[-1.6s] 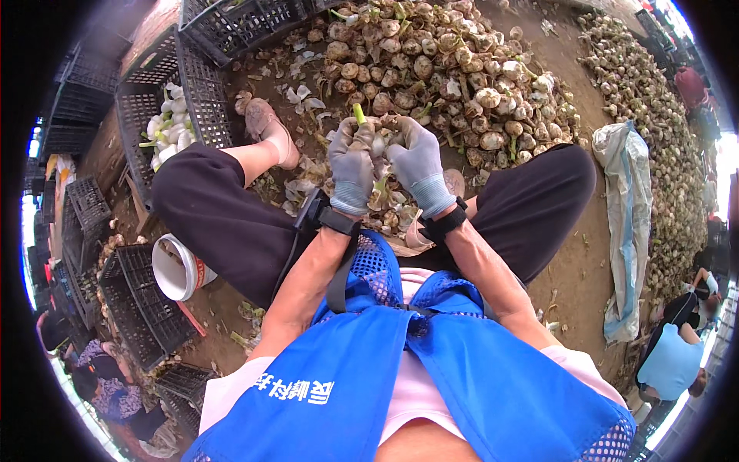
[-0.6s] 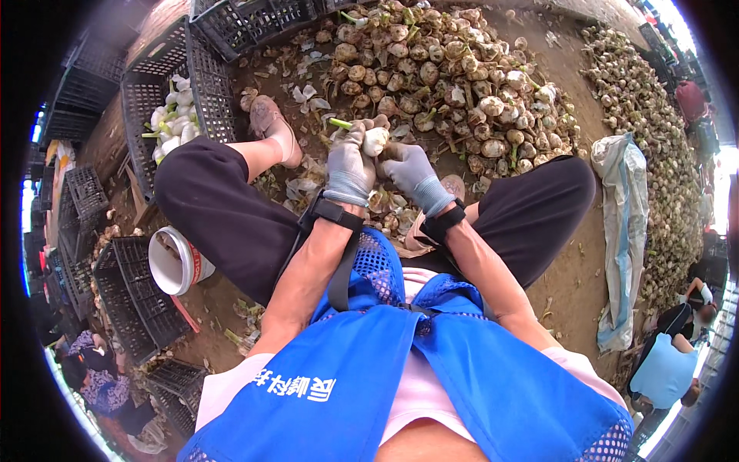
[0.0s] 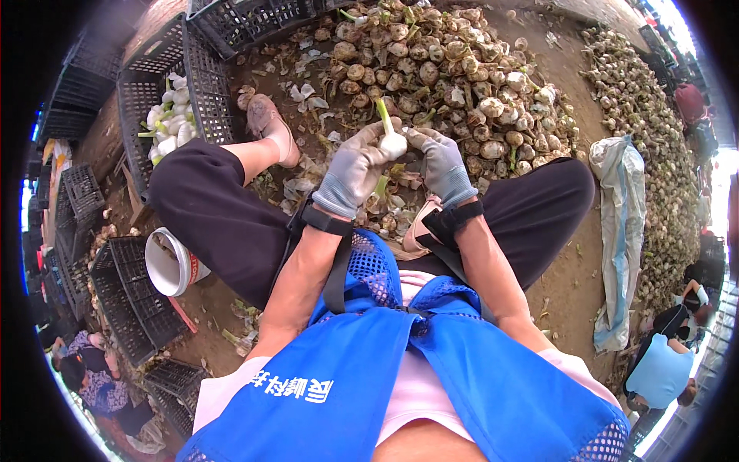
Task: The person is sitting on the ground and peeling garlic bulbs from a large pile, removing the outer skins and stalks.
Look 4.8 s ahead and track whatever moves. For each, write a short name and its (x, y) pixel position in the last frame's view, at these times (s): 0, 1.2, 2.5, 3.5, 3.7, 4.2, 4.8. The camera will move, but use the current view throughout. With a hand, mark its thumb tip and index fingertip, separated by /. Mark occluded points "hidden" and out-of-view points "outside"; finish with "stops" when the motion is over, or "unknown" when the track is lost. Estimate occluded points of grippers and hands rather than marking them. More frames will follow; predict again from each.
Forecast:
white garlic bulb with green stalk: (393, 144) (387, 151) (369, 151) (361, 139) (368, 140) (371, 142) (361, 141)
left hand: (385, 142)/(397, 121) (392, 159)/(389, 132) (363, 134)/(365, 130) (339, 122)/(356, 119) (351, 121)/(366, 120) (349, 125)/(365, 122) (338, 120)/(353, 122)
right hand: (412, 128)/(408, 132) (407, 143)/(401, 138) (381, 143)/(381, 140) (392, 154)/(394, 147) (393, 136)/(387, 134) (392, 141)/(387, 130) (389, 160)/(391, 149)

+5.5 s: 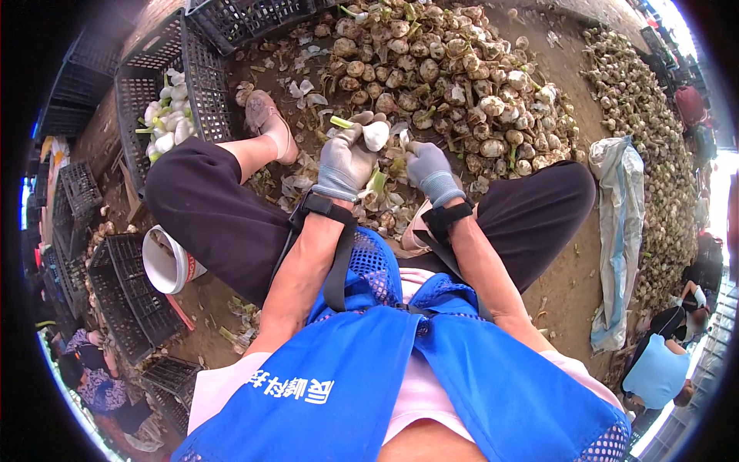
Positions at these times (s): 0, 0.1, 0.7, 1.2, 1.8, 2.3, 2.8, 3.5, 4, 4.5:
white garlic bulb with green stalk: (375, 135) (366, 143) (361, 149) (382, 154) (373, 145) hidden hidden hidden hidden hidden
small garlic bulb with thin stalk: hidden hidden hidden hidden hidden hidden (375, 131) (390, 138) (392, 172) (383, 159)
left hand: (351, 119)/(366, 116) (334, 115)/(351, 121) (325, 105)/(344, 137) (369, 107)/(373, 137) (315, 131)/(322, 136) (340, 142)/(349, 143) (359, 124)/(374, 119) (381, 132)/(389, 125) (390, 137)/(400, 139) (393, 140)/(399, 132)
right hand: (404, 151)/(405, 150) (406, 159)/(416, 162) (384, 145)/(376, 149) (386, 117)/(375, 124) (365, 148)/(369, 144) (358, 77)/(349, 67) (385, 130)/(384, 117) (414, 126)/(405, 127) (414, 133)/(399, 124) (405, 135)/(388, 134)

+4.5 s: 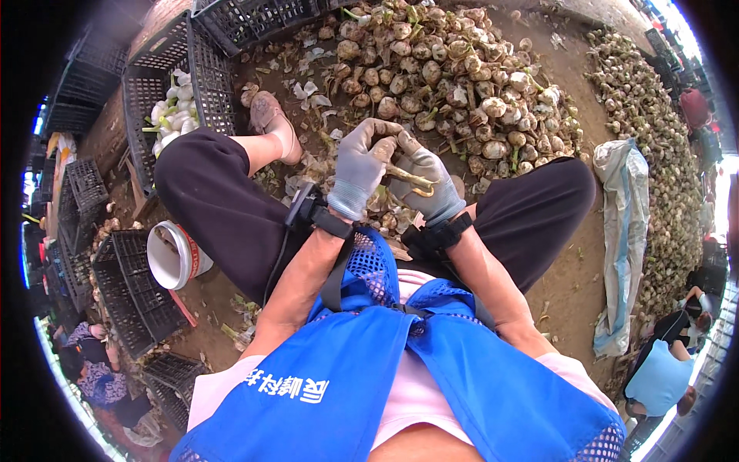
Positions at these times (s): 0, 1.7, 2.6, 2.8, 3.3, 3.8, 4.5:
small garlic bulb with thin stalk: (382, 159) (392, 145) (381, 148) (377, 141) (382, 145) (395, 157) (380, 145)
left hand: (391, 140)/(398, 132) (399, 143)/(394, 129) (370, 133)/(376, 127) (361, 131)/(373, 126) (359, 124)/(386, 135) (388, 143)/(395, 138) (367, 123)/(375, 119)
right hand: (404, 136)/(388, 134) (416, 139)/(405, 136) (400, 141)/(395, 136) (405, 140)/(395, 131) (407, 157)/(398, 147) (418, 148)/(405, 144) (398, 147)/(402, 122)

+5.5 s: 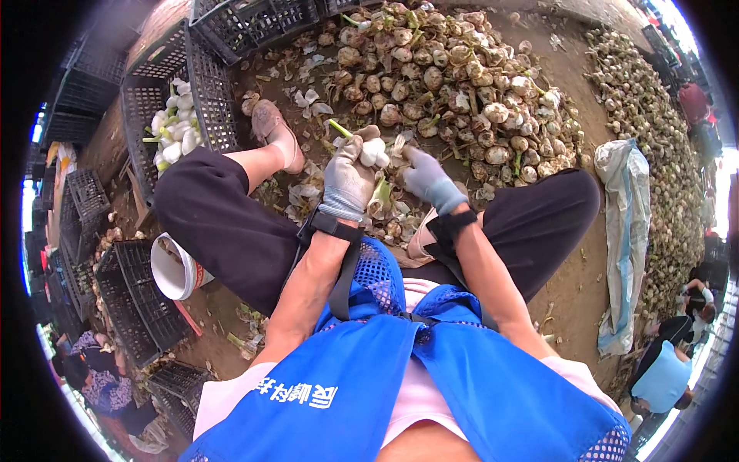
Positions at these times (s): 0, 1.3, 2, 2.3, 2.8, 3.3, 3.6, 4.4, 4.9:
small garlic bulb with thin stalk: (372, 151) (323, 29) hidden hidden hidden hidden hidden hidden hidden
garlic bulb with dry brown stalk: hidden hidden (388, 127) (395, 138) (395, 150) (388, 154) (392, 150) (391, 155) (401, 148)
left hand: (355, 136)/(371, 132) (350, 157)/(356, 160) (369, 133)/(385, 131) (387, 136)/(397, 121) (384, 138)/(394, 128) (363, 134)/(394, 130) (359, 131)/(398, 125) (373, 140)/(392, 140) (390, 141)/(395, 135)
right hand: (396, 167)/(400, 153) (342, 58)/(340, 46) (408, 122)/(397, 95) (415, 133)/(408, 129) (420, 147)/(412, 139) (412, 154)/(409, 142) (418, 150)/(414, 137) (413, 155)/(406, 149) (419, 146)/(410, 140)

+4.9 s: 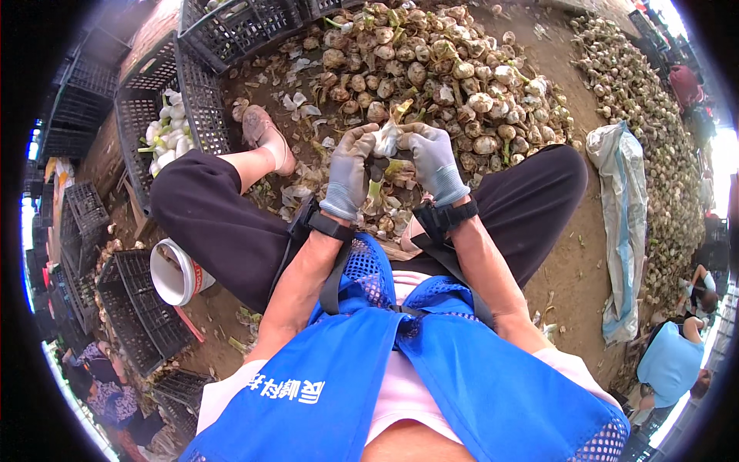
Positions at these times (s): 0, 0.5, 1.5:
left hand: (373, 135)/(378, 129) (368, 143)/(376, 131) (370, 151)/(378, 146)
right hand: (402, 137)/(393, 132) (410, 131)/(406, 133) (507, 108)/(496, 92)

